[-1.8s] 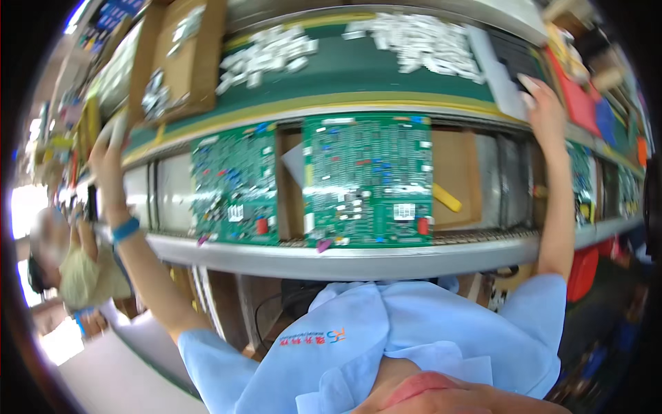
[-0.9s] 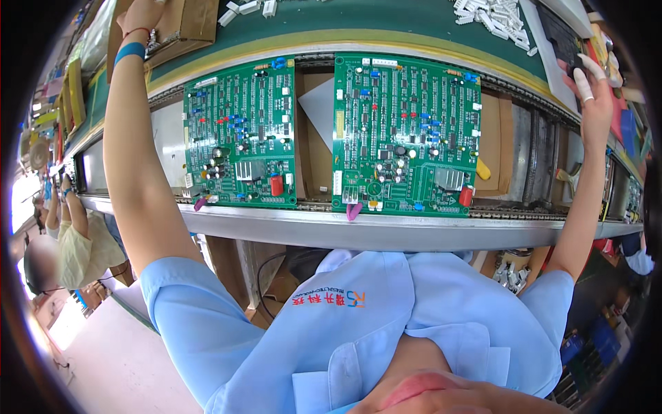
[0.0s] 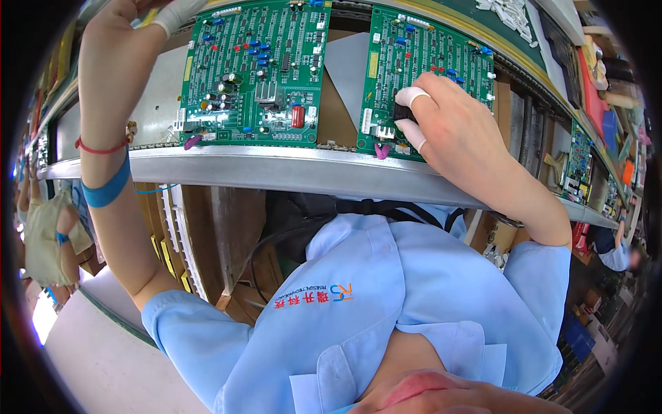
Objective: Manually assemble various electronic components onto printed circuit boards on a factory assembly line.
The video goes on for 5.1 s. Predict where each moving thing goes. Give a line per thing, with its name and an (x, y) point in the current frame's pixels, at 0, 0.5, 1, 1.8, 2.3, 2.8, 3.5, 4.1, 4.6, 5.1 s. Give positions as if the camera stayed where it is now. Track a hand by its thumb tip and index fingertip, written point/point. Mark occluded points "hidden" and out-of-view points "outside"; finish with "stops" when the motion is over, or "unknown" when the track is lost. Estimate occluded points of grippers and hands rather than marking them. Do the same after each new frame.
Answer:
small black block component: hidden hidden hidden (479, 85) (450, 63) (202, 88) (201, 108) stops
small silver heat sink: hidden (357, 78) (385, 112) stops
left hand: (202, 1)/outside (331, 80)/(349, 52) (366, 114)/(379, 105) unknown
right hand: (420, 120)/(423, 114) (422, 114)/(420, 98) (480, 86)/(469, 73) (483, 95)/(472, 80) (451, 77)/(435, 55) (208, 88)/(200, 81) (208, 96)/(203, 85) outside outside unknown

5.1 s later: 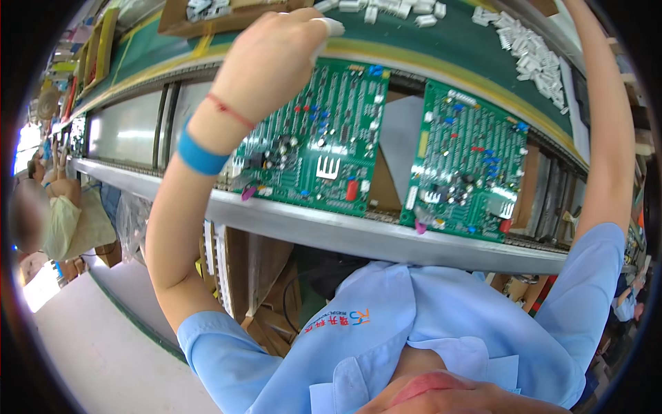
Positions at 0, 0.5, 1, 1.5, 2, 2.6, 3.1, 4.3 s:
dark cylindrical capacitor: hidden hidden hidden (566, 106) (470, 214) (442, 213) (441, 215) hidden
white plastic connector: hidden hidden hidden (414, 41) (415, 152) (390, 163) (396, 168) (449, 220)
left hand: (317, 42)/(334, 29) (361, 18)/(359, 10) (359, 23)/(370, 17) (397, 42)/(398, 22) (404, 141)/(402, 122) (389, 160)/(383, 142) (395, 167)/(388, 149) (432, 205)/(441, 198)

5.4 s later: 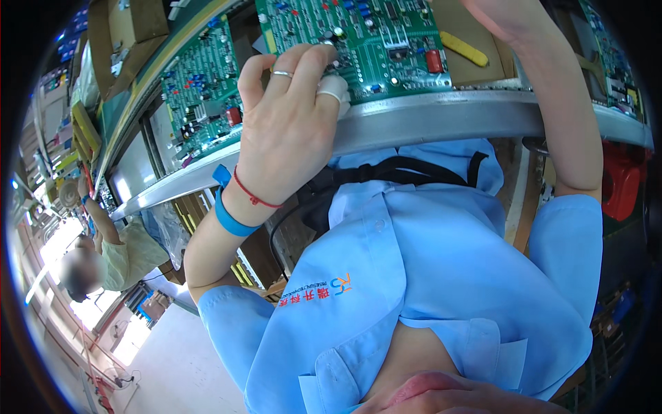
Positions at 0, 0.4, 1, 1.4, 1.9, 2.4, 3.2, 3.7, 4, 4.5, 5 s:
dark cylindrical capacitor: hidden outside outside (206, 98) (186, 137) hidden hidden hidden hidden hidden hidden
left hand: (324, 105)/(332, 84) outside outside (90, 93)/(82, 84) (138, 163)/(130, 154) (153, 159)/(147, 151) (199, 144)/(193, 139) (183, 169)/(165, 166) (181, 211)/(179, 208) (190, 219)/(183, 219) (169, 216)/(167, 214)
right hand: outside outside outside (215, 96)/(198, 85) (191, 144)/(190, 133) (192, 137)/(194, 129) (262, 67)/(255, 52) (290, 42)/(279, 31) outside (619, 119)/(624, 99) (553, 194)/(558, 194)

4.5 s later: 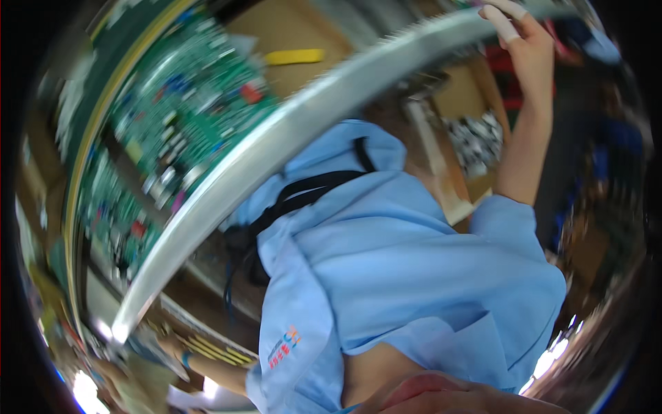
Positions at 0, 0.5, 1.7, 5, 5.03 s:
yellow and black transformer: hidden hidden (120, 257) (197, 122) (197, 122)
silver heat sink with transistor: hidden hidden (202, 106) (184, 156) (184, 156)
left hand: (165, 322)/(159, 325) (146, 327)/(144, 327) (120, 288)/(101, 227) unknown
right hand: (488, 16)/outside (471, 127)/(477, 124) (224, 111)/(195, 78) (470, 130)/(473, 129) (471, 128)/(473, 128)

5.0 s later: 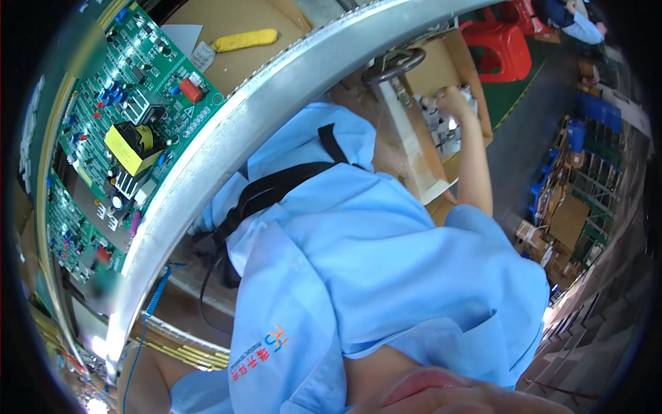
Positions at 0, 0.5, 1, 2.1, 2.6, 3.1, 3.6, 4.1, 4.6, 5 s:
yellow and black transformer: hidden hidden hidden (166, 371) (150, 352) (148, 354) (110, 348) (86, 284) (94, 274) hidden
silver heat sink with transistor: hidden (457, 71) hidden (98, 296) (99, 295) (100, 299) (95, 311) hidden hidden hidden
right hand: (436, 101)/(439, 100) (453, 70)/(454, 72) unknown

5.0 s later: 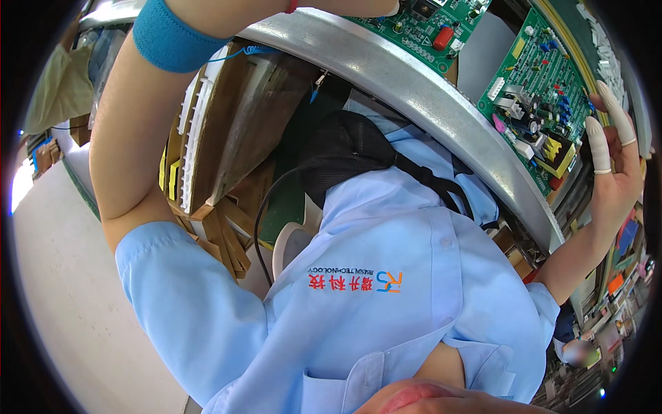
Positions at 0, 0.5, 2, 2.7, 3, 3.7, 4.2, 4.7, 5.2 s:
green circuit board: (540, 101) (540, 101) (540, 101) (540, 101) (540, 101) (596, 214) (614, 260) (614, 266) (603, 252)
green circuit board: (429, 21) (429, 21) (429, 21) outside (512, 33) (577, 150) (608, 208) (611, 230) (601, 228)
yellow and black transformer: (558, 154) (558, 154) (558, 154) (558, 154) (558, 154) (592, 251) (603, 276) (606, 293) (597, 269)
yellow and black transformer: hidden hidden hidden outside (493, 50) (560, 186) (592, 229) (599, 258) (595, 260)
silver heat sink with transistor: hidden hidden hidden hidden (567, 173) (588, 244) (599, 266) hidden hidden
silver heat sink with transistor: outside outside outside outside outside outside outside (577, 228) hidden
left hand: outside outside outside (363, 3)/outside (437, 55)/(523, 26) (539, 176)/(583, 169) (572, 221)/(598, 209) unknown
right hand: (592, 121)/(598, 87) (590, 119)/(597, 86) (584, 127)/(593, 91) (582, 144)/(596, 109) (511, 200)/(523, 171) (465, 162)/(471, 131) (503, 175)/(508, 163) (540, 199)/(543, 193) (565, 228)/(566, 224)

